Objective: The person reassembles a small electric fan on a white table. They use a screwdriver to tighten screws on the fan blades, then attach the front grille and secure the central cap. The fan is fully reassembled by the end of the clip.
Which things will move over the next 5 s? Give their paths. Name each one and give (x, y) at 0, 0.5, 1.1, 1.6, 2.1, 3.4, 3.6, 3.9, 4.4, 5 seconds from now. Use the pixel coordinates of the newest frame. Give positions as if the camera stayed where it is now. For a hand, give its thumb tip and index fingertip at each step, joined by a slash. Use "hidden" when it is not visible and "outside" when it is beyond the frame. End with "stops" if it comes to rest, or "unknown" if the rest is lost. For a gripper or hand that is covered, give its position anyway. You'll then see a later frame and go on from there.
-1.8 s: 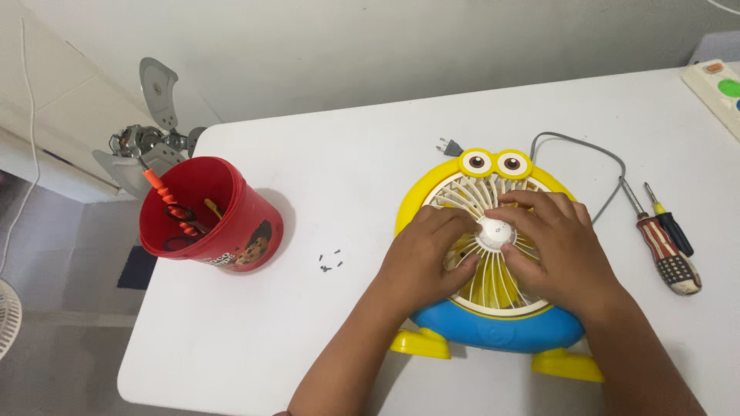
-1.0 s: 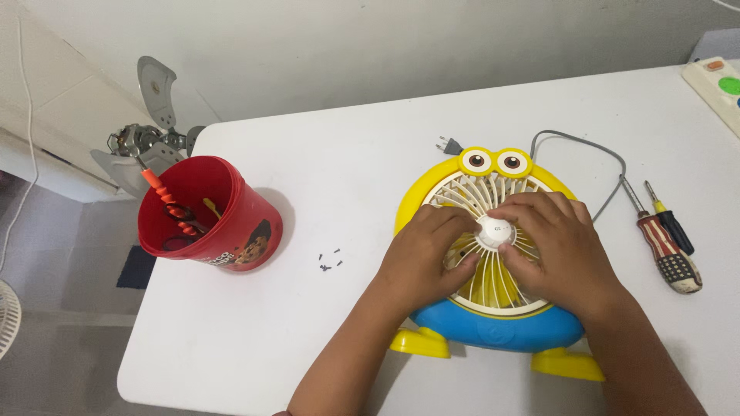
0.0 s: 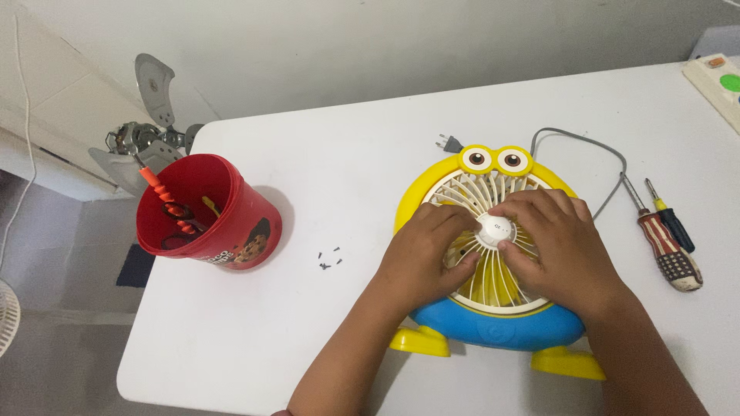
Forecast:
right hand: (503, 248)/(498, 211) (488, 245)/(507, 209) (498, 246)/(496, 212) (499, 249)/(493, 211) (493, 245)/(504, 211) (493, 246)/(508, 214) (492, 248)/(513, 218) (487, 244)/(514, 217) (486, 251)/(517, 226) (488, 249)/(518, 220)

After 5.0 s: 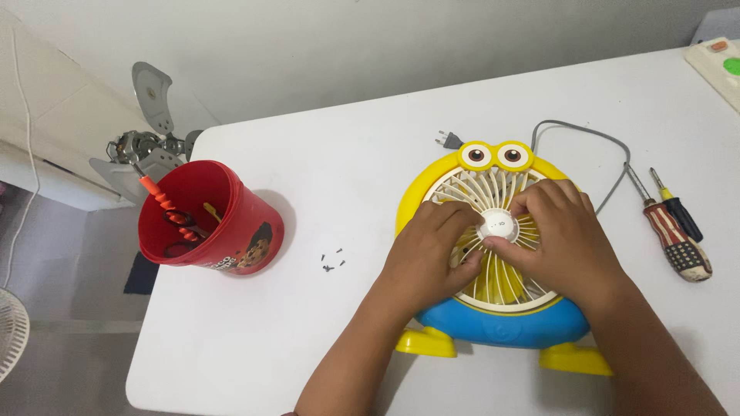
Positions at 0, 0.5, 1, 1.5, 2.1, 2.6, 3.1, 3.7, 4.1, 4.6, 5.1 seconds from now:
yellow and blue minion desk fan: (497, 247) (498, 247) (500, 246) (501, 246) (503, 247) (503, 248) (505, 248) (504, 247) (502, 246) (508, 243) (501, 232)
left hand: (476, 256)/(479, 220) (482, 257)/(482, 220) (477, 251)/(483, 219) (478, 251)/(483, 224) (479, 254)/(486, 223) (480, 252)/(488, 222) (482, 252)/(486, 217) (479, 252)/(487, 221) (477, 251)/(486, 219) (482, 243)/(485, 219) (502, 228)/(487, 170)
right hand: (490, 247)/(519, 217) (487, 250)/(518, 223) (506, 246)/(495, 205) (506, 247)/(498, 209) (507, 248)/(507, 214) (499, 249)/(512, 218) (508, 249)/(501, 204) (506, 247)/(497, 210) (503, 245)/(499, 208) (543, 199)/(539, 177) (554, 202)/(565, 168)

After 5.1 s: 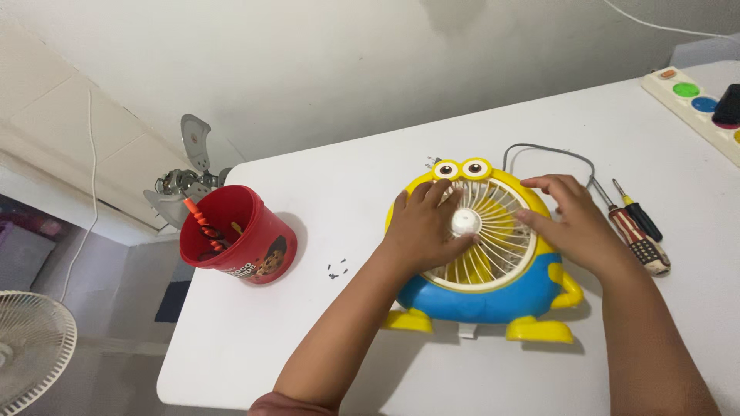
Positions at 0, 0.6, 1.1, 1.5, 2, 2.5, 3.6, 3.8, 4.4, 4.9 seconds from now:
yellow and blue minion desk fan: (472, 243) (472, 242) (473, 243) (478, 240) (473, 240) (497, 229) (440, 221) (439, 218) (433, 222) (426, 223)
left hand: (471, 238)/(458, 190) (453, 323)/(445, 271) (435, 337)/(403, 261) (438, 338)/(396, 264) (444, 344)/(394, 271) (488, 356)/(439, 284) (469, 356)/(463, 318) (472, 368)/(463, 320) (460, 379)/(456, 349) (393, 327)/(385, 302)
right hand: (514, 215)/(526, 188) (514, 221)/(537, 185) (589, 286)/(587, 267) (567, 319)/(592, 274) (542, 293)/(578, 262) (532, 297)/(585, 275) (398, 292)/(388, 274) (398, 288)/(389, 272) (392, 300)/(378, 276) (432, 315)/(429, 297)

